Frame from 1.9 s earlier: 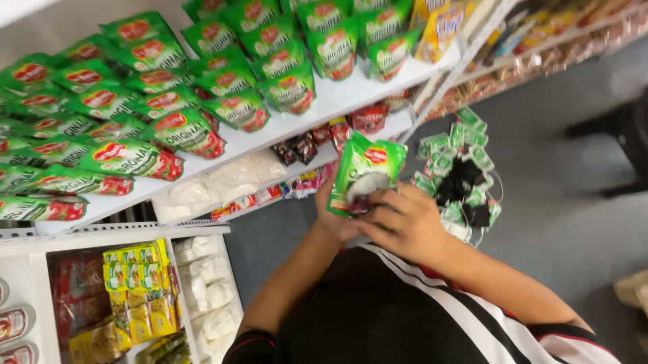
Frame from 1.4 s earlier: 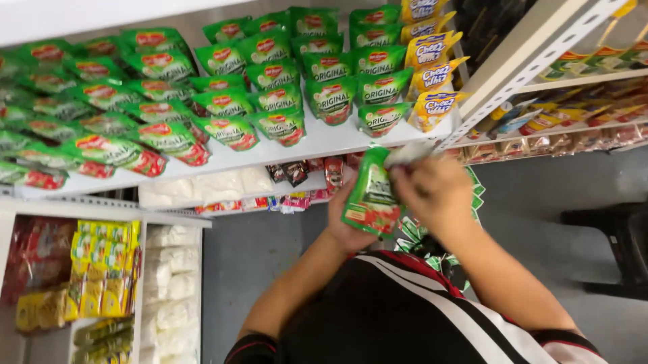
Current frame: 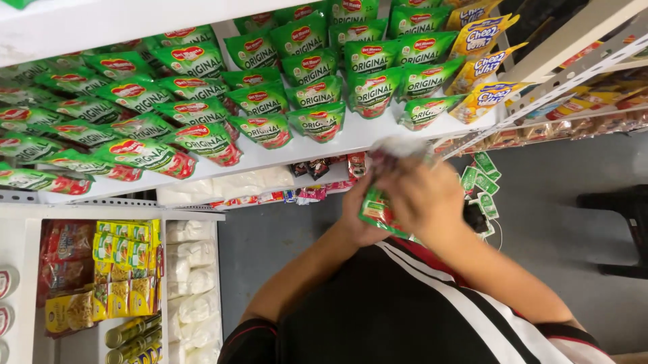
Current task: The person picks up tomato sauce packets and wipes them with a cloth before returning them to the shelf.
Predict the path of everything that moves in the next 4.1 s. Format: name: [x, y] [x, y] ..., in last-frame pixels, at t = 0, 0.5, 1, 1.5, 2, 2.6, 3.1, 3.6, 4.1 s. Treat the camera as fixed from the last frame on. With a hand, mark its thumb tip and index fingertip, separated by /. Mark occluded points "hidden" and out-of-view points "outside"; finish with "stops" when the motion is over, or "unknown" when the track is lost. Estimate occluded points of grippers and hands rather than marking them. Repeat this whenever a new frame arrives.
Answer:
green tomato sauce pouch: [385, 202] [382, 166] [377, 162] [377, 180] [390, 188] [390, 171] [387, 179] [384, 193] [388, 192]
patterned wiping cloth: [397, 158] [362, 187] [378, 179] [409, 162] [431, 145] [386, 182] [385, 194] [407, 166] [417, 152]
left hand: [366, 169]/[402, 170] [351, 149]/[388, 142] [348, 148]/[379, 150] [352, 151]/[388, 157] [370, 166]/[402, 159] [363, 155]/[397, 161] [362, 161]/[393, 161] [363, 164]/[395, 166] [364, 168]/[396, 167]
right hand: [383, 180]/[389, 176] [344, 213]/[349, 208] [359, 203]/[364, 199] [395, 184]/[402, 185] [411, 162]/[416, 162] [367, 206]/[368, 202] [377, 221]/[375, 215] [399, 190]/[403, 186] [403, 175]/[402, 170]

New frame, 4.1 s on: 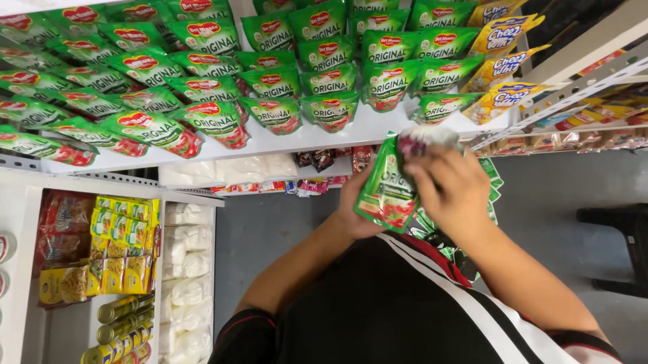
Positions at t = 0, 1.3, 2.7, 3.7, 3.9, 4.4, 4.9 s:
green tomato sauce pouch: [392, 185] [374, 173] [389, 187] [393, 165] [379, 173] [378, 177] [389, 183]
patterned wiping cloth: [425, 145] [413, 157] [434, 137] [378, 164] [403, 169] [424, 145] [429, 135]
left hand: [370, 159]/[402, 161] [355, 151]/[385, 151] [366, 161]/[399, 167] [359, 167]/[382, 170] [355, 151]/[387, 132] [359, 152]/[389, 157] [372, 160]/[392, 170]
right hand: [410, 167]/[409, 162] [399, 178]/[408, 181] [416, 155]/[417, 155] [370, 192]/[371, 186] [393, 198]/[396, 192] [409, 169]/[415, 167] [411, 159]/[411, 153]

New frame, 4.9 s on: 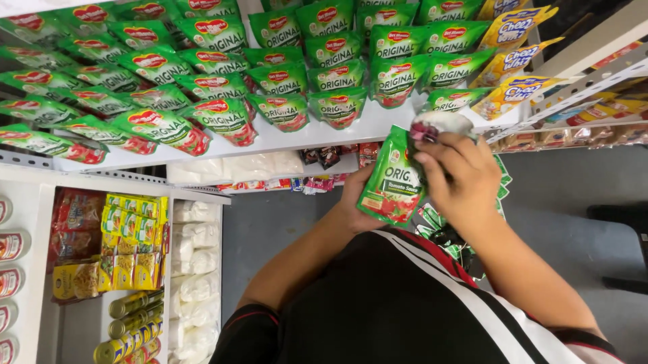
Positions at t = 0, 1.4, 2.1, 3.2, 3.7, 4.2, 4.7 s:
green tomato sauce pouch: [396, 179] [390, 185] [395, 180] [412, 177] [419, 177] [372, 176] [394, 190]
patterned wiping cloth: [437, 129] [431, 137] [406, 196] [406, 227] [428, 248] [449, 200] [415, 144]
left hand: [379, 155]/[399, 165] [369, 171]/[395, 176] [375, 174]/[397, 181] [404, 169]/[413, 131] [375, 166]/[367, 125] [351, 174]/[375, 160] [371, 174]/[400, 172]
right hand: [419, 153]/[418, 148] [411, 161]/[414, 157] [400, 222]/[398, 216] [435, 155]/[416, 148] [431, 200]/[420, 176] [466, 167]/[463, 155] [409, 156]/[406, 147]

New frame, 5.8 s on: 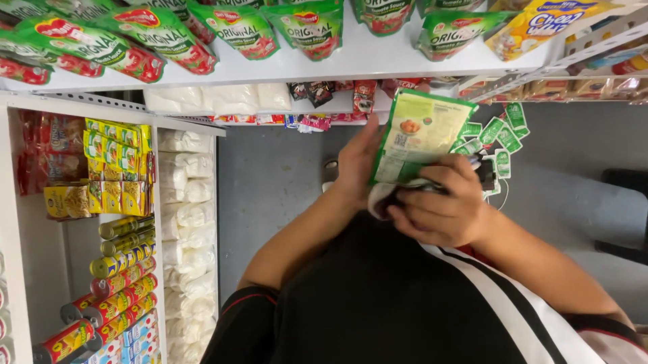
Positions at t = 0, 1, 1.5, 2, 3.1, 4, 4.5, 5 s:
green tomato sauce pouch: [421, 142] [437, 152] [449, 150] [438, 149] [381, 95] [375, 110] [382, 120] [389, 108]
patterned wiping cloth: [397, 196] [468, 130] [490, 108] [477, 110] [343, 106] [401, 99] [421, 57] [354, 88]
left hand: [374, 118]/[411, 118] [407, 130]/[439, 132] [418, 126]/[451, 128] [408, 131]/[437, 130] [345, 76]/[375, 88] [351, 84]/[385, 96] [358, 97]/[394, 103] [345, 82]/[380, 92]
right hand: [389, 207]/[404, 215] [466, 143]/[500, 158] [481, 119]/[509, 135] [467, 113]/[487, 135] [327, 119]/[352, 137] [388, 102]/[407, 129] [404, 60]/[420, 95] [336, 98]/[358, 124]

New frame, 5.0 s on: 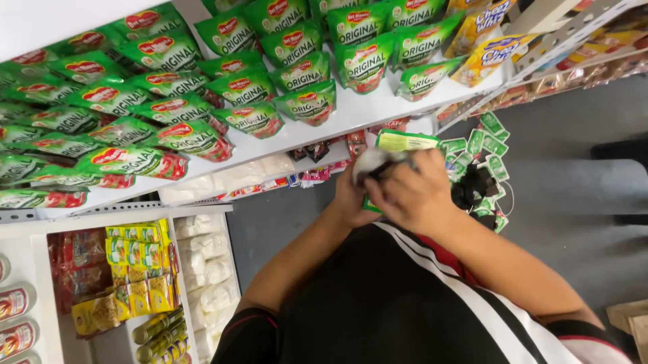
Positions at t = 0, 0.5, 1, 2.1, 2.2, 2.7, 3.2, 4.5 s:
green tomato sauce pouch: [398, 167] [389, 174] [390, 171] [393, 179] [386, 180] [393, 170] [395, 165] [386, 170]
patterned wiping cloth: [378, 168] [413, 140] [400, 175] [381, 179] [402, 144] [400, 153] [398, 160] [400, 143]
left hand: [357, 155]/[386, 156] [351, 147]/[395, 155] [347, 151]/[390, 156] [350, 165]/[384, 160] [348, 168]/[380, 166] [349, 163]/[386, 158] [346, 163]/[382, 156] [343, 158]/[381, 151]
right hand: [366, 179]/[387, 194] [408, 149]/[426, 168] [389, 185]/[410, 199] [375, 178]/[399, 194] [393, 149]/[418, 165] [393, 165]/[419, 179] [389, 169]/[414, 180] [391, 153]/[415, 166]

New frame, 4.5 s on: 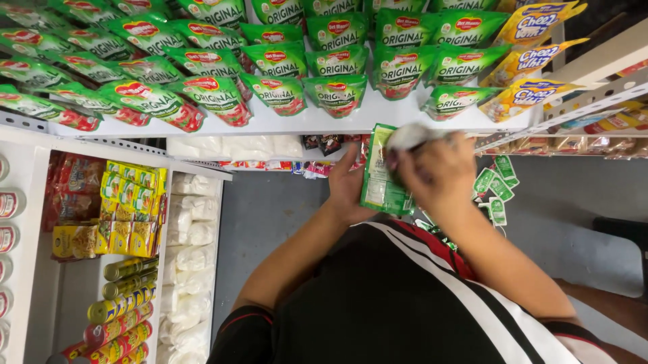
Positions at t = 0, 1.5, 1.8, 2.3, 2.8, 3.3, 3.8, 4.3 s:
green tomato sauce pouch: [390, 171] [384, 153] [386, 143] [399, 141] [406, 165] [393, 147] [381, 143] [377, 141]
patterned wiping cloth: [410, 145] [409, 159] [385, 169] [394, 203] [425, 222] [407, 162] [387, 162] [404, 154]
left hand: [352, 148]/[390, 151] [362, 136]/[389, 136] [341, 113]/[389, 112] [401, 146]/[398, 111] [389, 158]/[397, 149] [362, 136]/[391, 134] [338, 126]/[384, 123] [341, 123]/[381, 122]
right hand: [398, 151]/[418, 171] [394, 164]/[408, 178] [370, 186]/[383, 191] [409, 169]/[411, 143] [419, 184]/[417, 158] [390, 196]/[407, 168] [370, 194]/[367, 175] [390, 181]/[388, 166]

